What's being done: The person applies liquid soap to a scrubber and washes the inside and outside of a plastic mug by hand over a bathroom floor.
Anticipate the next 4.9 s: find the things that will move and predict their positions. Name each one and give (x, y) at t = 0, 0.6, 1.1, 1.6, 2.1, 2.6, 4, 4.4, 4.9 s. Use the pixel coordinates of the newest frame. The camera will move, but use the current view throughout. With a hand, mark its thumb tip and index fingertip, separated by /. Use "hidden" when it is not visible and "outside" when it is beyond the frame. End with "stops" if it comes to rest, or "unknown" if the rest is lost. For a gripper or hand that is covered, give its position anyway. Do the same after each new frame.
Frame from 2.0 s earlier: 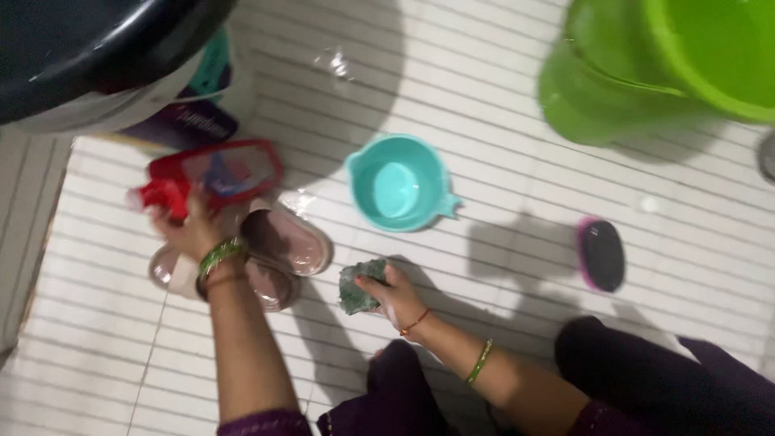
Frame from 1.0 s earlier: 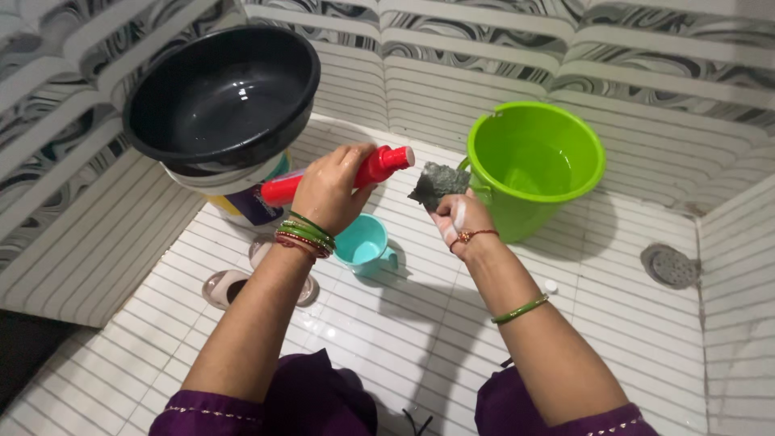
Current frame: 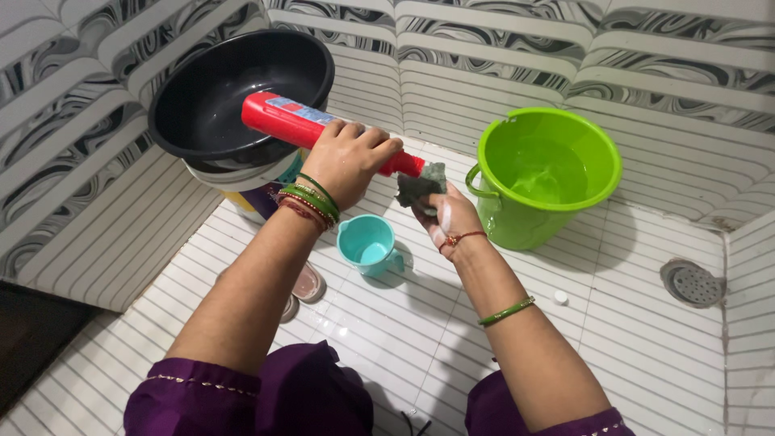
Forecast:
red liquid soap bottle: (325, 133) (317, 121) (305, 76) (304, 58) (317, 34) (308, 43) (273, 186) stops
dark green scrub pad: (420, 188) (420, 173) (403, 159) (401, 153) (398, 155) (398, 159) (481, 106) (486, 85) (452, 121)
turquoise plastic mug: (367, 243) (367, 243) (367, 243) (367, 243) (367, 243) (367, 243) (367, 243) (386, 119) (405, 110)
left hand: (373, 162)/(397, 141) (364, 146)/(389, 120) (368, 125)/(385, 110) (371, 118)/(382, 110) (378, 116)/(388, 106) (375, 114)/(385, 107) (381, 152)/(323, 105) (418, 151)/(410, 140) (436, 138)/(429, 139)
right hand: (426, 198)/(423, 175) (425, 168)/(425, 161) (420, 160)/(415, 133) (416, 154)/(406, 124) (415, 158)/(403, 129) (414, 158)/(399, 130) (483, 106)/(480, 83) (485, 81)/(481, 60) (457, 107)/(455, 91)

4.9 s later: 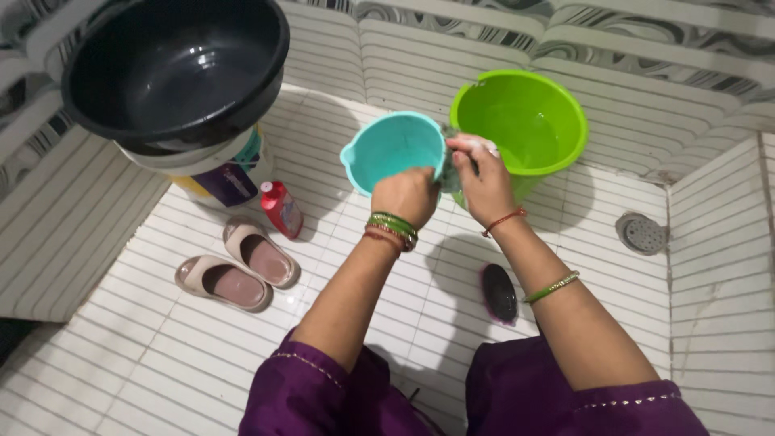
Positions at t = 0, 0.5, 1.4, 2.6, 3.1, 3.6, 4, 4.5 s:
dark green scrub pad: (451, 167) (450, 192) (450, 206) (439, 209) (433, 205) (426, 181) (430, 191) (420, 199)
turquoise plastic mug: (396, 155) (399, 200) (394, 212) (378, 185) (364, 180) (369, 194) (368, 202) (359, 187)
left hand: (436, 184)/(428, 185) (442, 219)/(427, 227) (436, 216)/(422, 219) (394, 189)/(384, 188) (403, 195)/(380, 192) (392, 196)/(367, 195) (402, 205)/(376, 199) (397, 203)/(370, 198)
right hand: (456, 154)/(452, 139) (451, 183)/(456, 183) (453, 195)/(458, 195) (433, 197)/(429, 192) (426, 176)/(426, 188) (444, 166)/(427, 153) (427, 185)/(424, 181) (413, 188)/(415, 177)

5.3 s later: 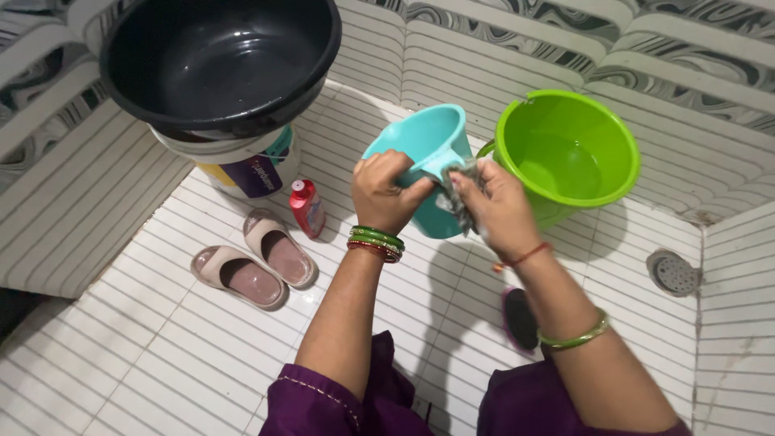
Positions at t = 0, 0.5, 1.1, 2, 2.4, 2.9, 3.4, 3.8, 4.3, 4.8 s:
dark green scrub pad: (460, 194) (453, 195) (452, 186) (460, 154) (490, 161) (468, 162) (503, 174) (548, 176) (530, 176) (475, 183)
turquoise plastic mug: (424, 163) (425, 174) (429, 194) (449, 218) (456, 208) (449, 213) (429, 192) (417, 146) (414, 125) (431, 135)
left hand: (434, 178)/(407, 179) (413, 173)/(398, 169) (427, 171)/(402, 167) (453, 186)/(443, 182) (440, 175)/(433, 173) (453, 187)/(441, 186) (425, 174)/(415, 174) (421, 179)/(411, 166) (427, 176)/(431, 168) (447, 182)/(449, 181)
right hand: (455, 185)/(451, 178) (460, 208)/(444, 180) (462, 197)/(448, 170) (456, 176)/(448, 146) (483, 163)/(477, 144) (469, 181)/(462, 161) (489, 179)/(493, 166) (548, 155)/(550, 153) (545, 157)/(533, 157) (480, 170)/(487, 165)

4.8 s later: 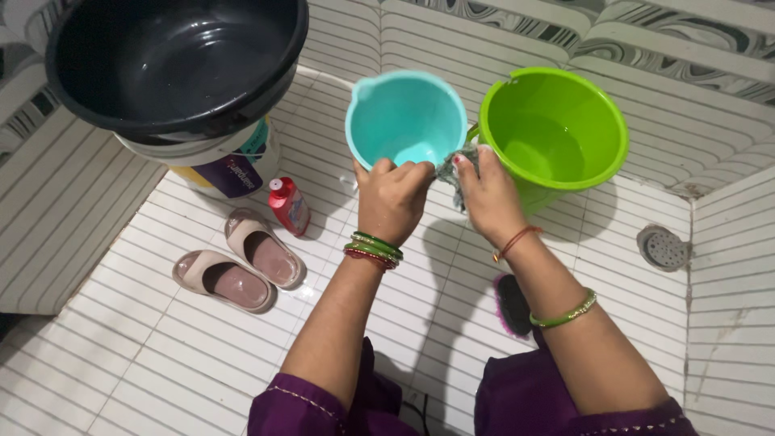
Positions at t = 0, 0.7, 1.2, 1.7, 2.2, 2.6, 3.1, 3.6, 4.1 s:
dark green scrub pad: (458, 173) (441, 188) (417, 204) (439, 170) (440, 164) (457, 199) (451, 187) (438, 198) (464, 195)
turquoise plastic mug: (407, 126) (421, 145) (430, 123) (426, 134) (434, 208) (425, 218) (442, 249) (446, 256) (429, 245)
left hand: (427, 174)/(428, 174) (417, 183)/(409, 168) (386, 165)/(378, 150) (407, 169)/(396, 159) (412, 175)/(403, 169) (400, 175)/(390, 176) (400, 172)/(406, 191) (415, 178)/(420, 196) (395, 155)/(401, 196)
right hand: (462, 159)/(469, 153) (447, 178)/(443, 179) (428, 224)/(424, 190) (463, 165)/(449, 168) (445, 180)/(437, 153) (446, 196)/(445, 177) (453, 195)/(446, 180) (445, 201)/(441, 178) (452, 206)/(452, 177)

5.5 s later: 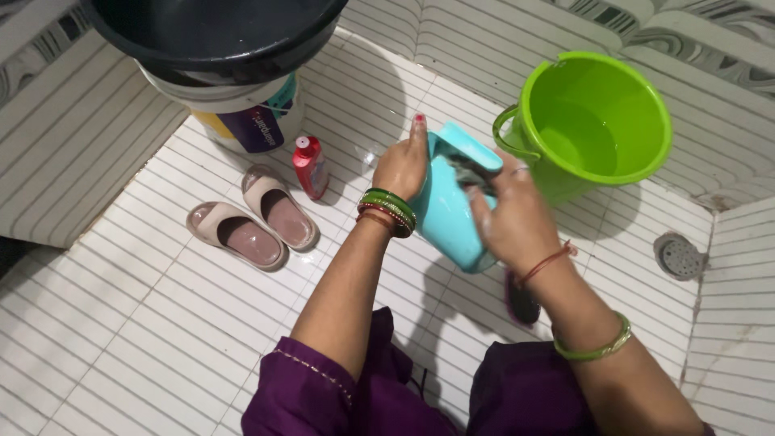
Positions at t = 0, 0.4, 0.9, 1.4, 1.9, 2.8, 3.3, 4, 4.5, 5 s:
dark green scrub pad: (471, 174) (463, 180) (467, 181) (518, 155) (458, 158) (483, 169) (480, 175) (457, 197) (457, 219) (468, 211)
turquoise plastic mug: (457, 203) (466, 205) (472, 191) (465, 193) (488, 161) (451, 83) (470, 100) (459, 86) (479, 80) (496, 78)
left hand: (420, 118)/(426, 159) (445, 135)/(445, 163) (443, 133)/(446, 154) (404, 129)/(417, 139) (415, 120)/(471, 130) (331, 111)/(415, 76) (392, 113)/(442, 90) (405, 133)/(435, 108) (381, 160)/(415, 130) (359, 167)/(422, 109)
right hand: (471, 190)/(482, 154) (456, 200)/(463, 158) (460, 198)/(465, 161) (525, 176)/(517, 141) (452, 198)/(446, 155) (494, 174)/(481, 154) (466, 184)/(470, 167) (465, 209)/(454, 181) (468, 215)/(448, 197) (471, 210)/(447, 203)

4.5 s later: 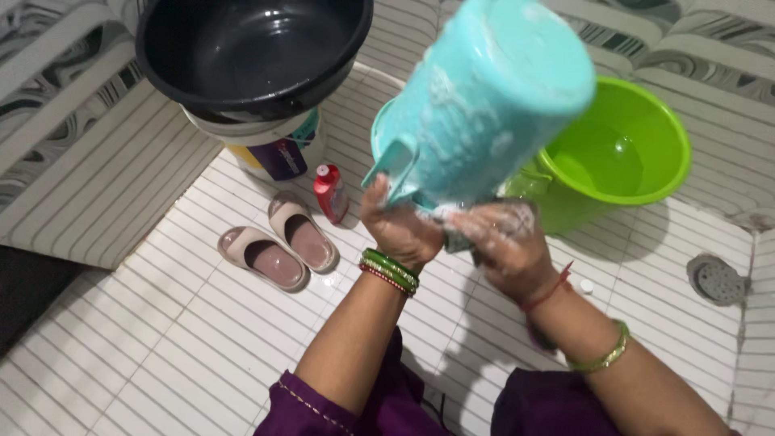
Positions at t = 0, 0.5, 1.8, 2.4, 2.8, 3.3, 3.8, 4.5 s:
dark green scrub pad: (460, 236) (472, 228) (454, 223) (475, 223) (485, 229) (491, 223) (460, 230) (539, 214)
turquoise plastic mug: (478, 103) (490, 103) (501, 111) (462, 110) (473, 104) (477, 100) (491, 96) (477, 105)
left hand: (385, 180)/(419, 151) (362, 189)/(422, 133) (444, 154)/(472, 151) (386, 144)/(434, 123) (388, 152)/(434, 130) (381, 144)/(435, 121) (379, 138)/(429, 113) (372, 132)/(418, 112)
right hand: (472, 232)/(450, 215) (475, 227)/(451, 220) (462, 222)/(452, 204) (471, 213)/(455, 193) (478, 218)/(462, 207) (486, 216)/(472, 204) (469, 225)/(454, 213) (535, 196)/(532, 186)

